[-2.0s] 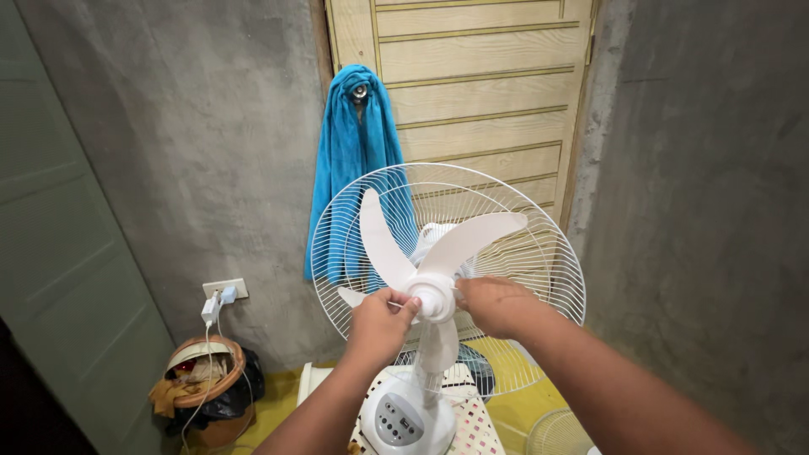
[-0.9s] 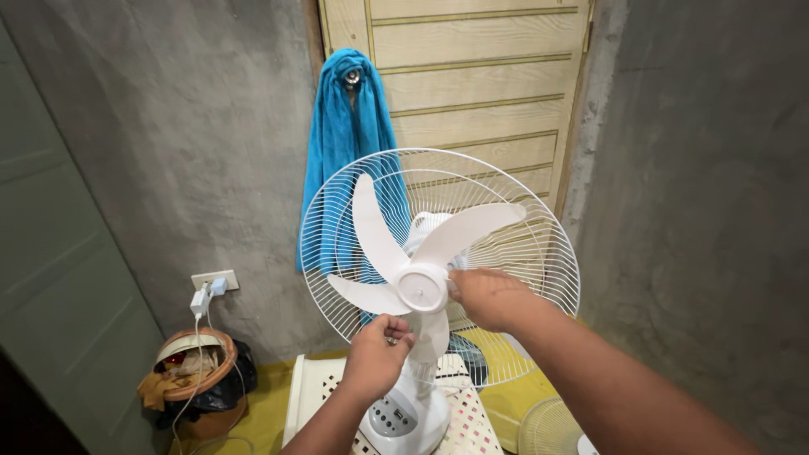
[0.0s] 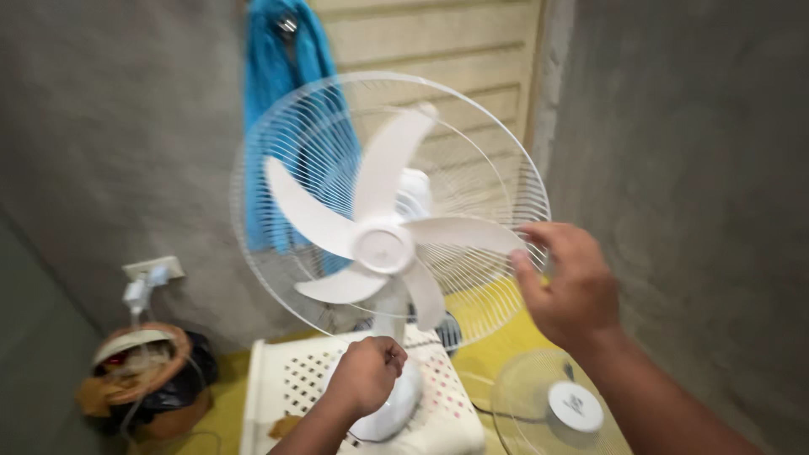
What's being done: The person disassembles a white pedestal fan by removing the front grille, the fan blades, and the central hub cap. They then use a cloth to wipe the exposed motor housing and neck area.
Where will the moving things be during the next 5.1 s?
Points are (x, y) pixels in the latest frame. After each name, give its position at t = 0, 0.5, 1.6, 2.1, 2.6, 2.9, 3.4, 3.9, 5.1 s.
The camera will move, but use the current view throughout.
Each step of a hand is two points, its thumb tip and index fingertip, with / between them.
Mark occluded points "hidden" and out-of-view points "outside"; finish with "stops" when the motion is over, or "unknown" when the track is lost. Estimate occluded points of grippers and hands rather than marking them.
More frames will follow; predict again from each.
small white blade cap: hidden hidden hidden (545, 407) (398, 405) (320, 406) (287, 406) (278, 403) (278, 403)
left hand: (396, 362)/(398, 364) (490, 438)/(492, 431) (484, 437)/(489, 426) (466, 422)/(466, 411) (402, 429)/(408, 388) (319, 423)/(315, 395) (290, 418)/(280, 398) (284, 390)/(271, 376) (364, 259)/(338, 232)
right hand: (522, 254)/(530, 229) (587, 400)/(587, 396) outside (535, 398)/(539, 397) (408, 396)/(397, 392) (344, 407)/(338, 407) (328, 441)/(328, 434) (345, 415)/(339, 408) (378, 254)/(409, 227)

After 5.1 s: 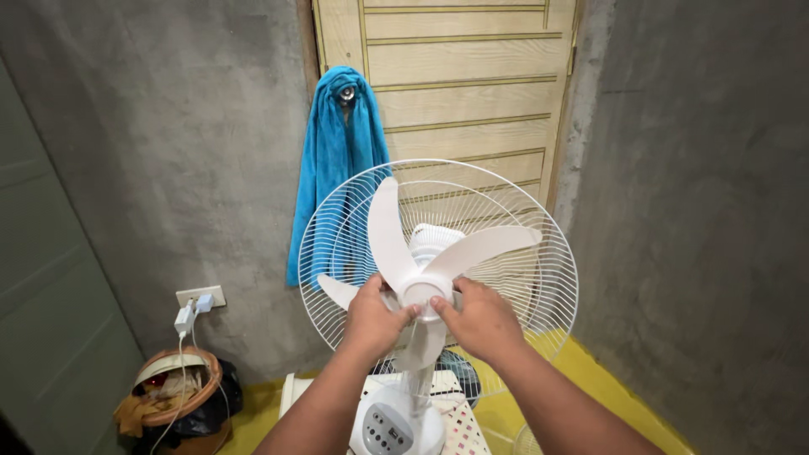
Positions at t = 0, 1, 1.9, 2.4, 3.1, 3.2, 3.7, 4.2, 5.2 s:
white five-blade fan propeller: (425, 293) (414, 321) (466, 430) outside outside outside outside outside outside
round front wire grille with logo disc: (528, 440) (528, 440) (528, 440) (528, 440) (528, 440) outside outside outside outside
left hand: (419, 308)/(397, 283) (373, 326)/(370, 291) (405, 439)/(400, 423) outside outside outside outside outside outside
right hand: (433, 304)/(457, 284) (435, 329)/(445, 313) (500, 438)/(504, 416) outside outside outside outside outside outside

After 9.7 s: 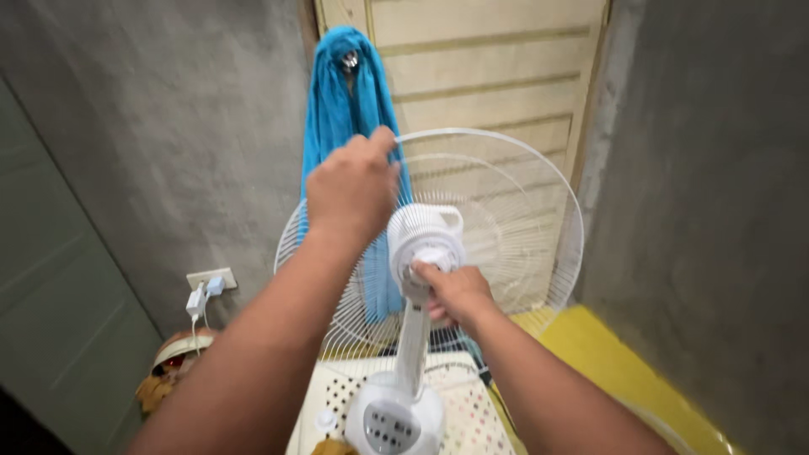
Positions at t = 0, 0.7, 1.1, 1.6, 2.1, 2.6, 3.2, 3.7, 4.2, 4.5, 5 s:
left hand: (389, 163)/(385, 147) (375, 188)/(374, 159) (375, 191)/(374, 159) (380, 188)/(378, 160) (380, 186)/(377, 160) (379, 188)/(381, 159) (377, 184)/(383, 157) (380, 188)/(384, 163) stops
right hand: (414, 265)/(430, 295) (405, 277)/(424, 301) (407, 282)/(423, 304) (407, 293)/(440, 279) (420, 251)/(423, 298) (410, 285)/(436, 283) (435, 283)/(449, 268) (435, 285)/(421, 266) (436, 282)/(446, 252) (440, 293)/(440, 258) (432, 283)/(450, 257)

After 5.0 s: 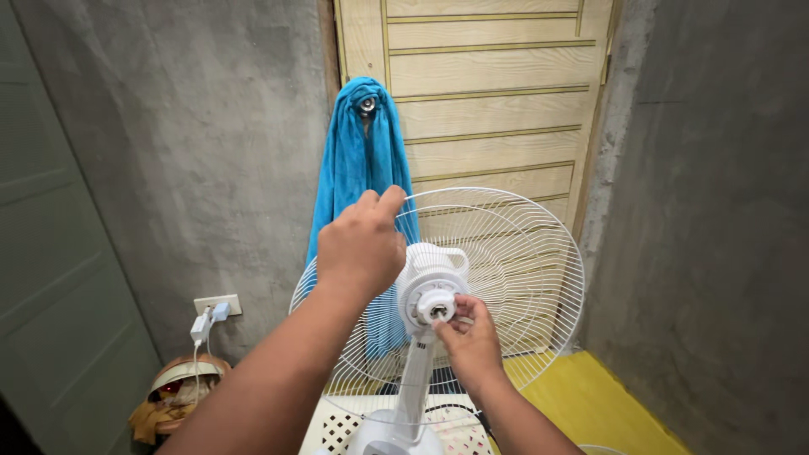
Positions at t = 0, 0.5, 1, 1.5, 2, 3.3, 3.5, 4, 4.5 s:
right hand: (433, 323)/(452, 298) (434, 326)/(429, 306) (432, 321)/(447, 301) (451, 315)/(447, 311) (417, 331)/(417, 307) (430, 322)/(443, 305) (426, 325)/(437, 300) (448, 326)/(448, 315) (435, 320)/(430, 303)

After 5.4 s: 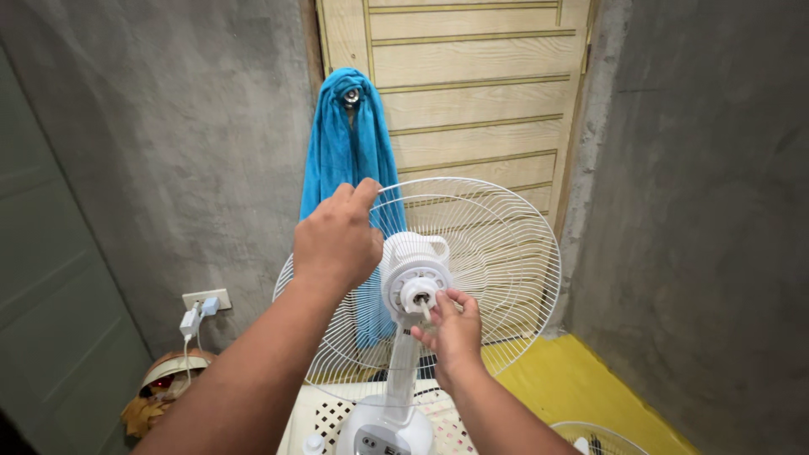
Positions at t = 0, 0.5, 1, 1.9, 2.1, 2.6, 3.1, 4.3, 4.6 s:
left hand: (369, 229)/(371, 195) (362, 231)/(368, 198) (358, 226)/(370, 195) stops
right hand: (440, 295)/(444, 291) (414, 303)/(414, 293) (441, 297)/(432, 303) (434, 301)/(437, 297) (431, 305)/(438, 294) (437, 290)/(424, 301) (435, 298)/(435, 287) (432, 293)/(433, 287) (434, 286)/(429, 297)

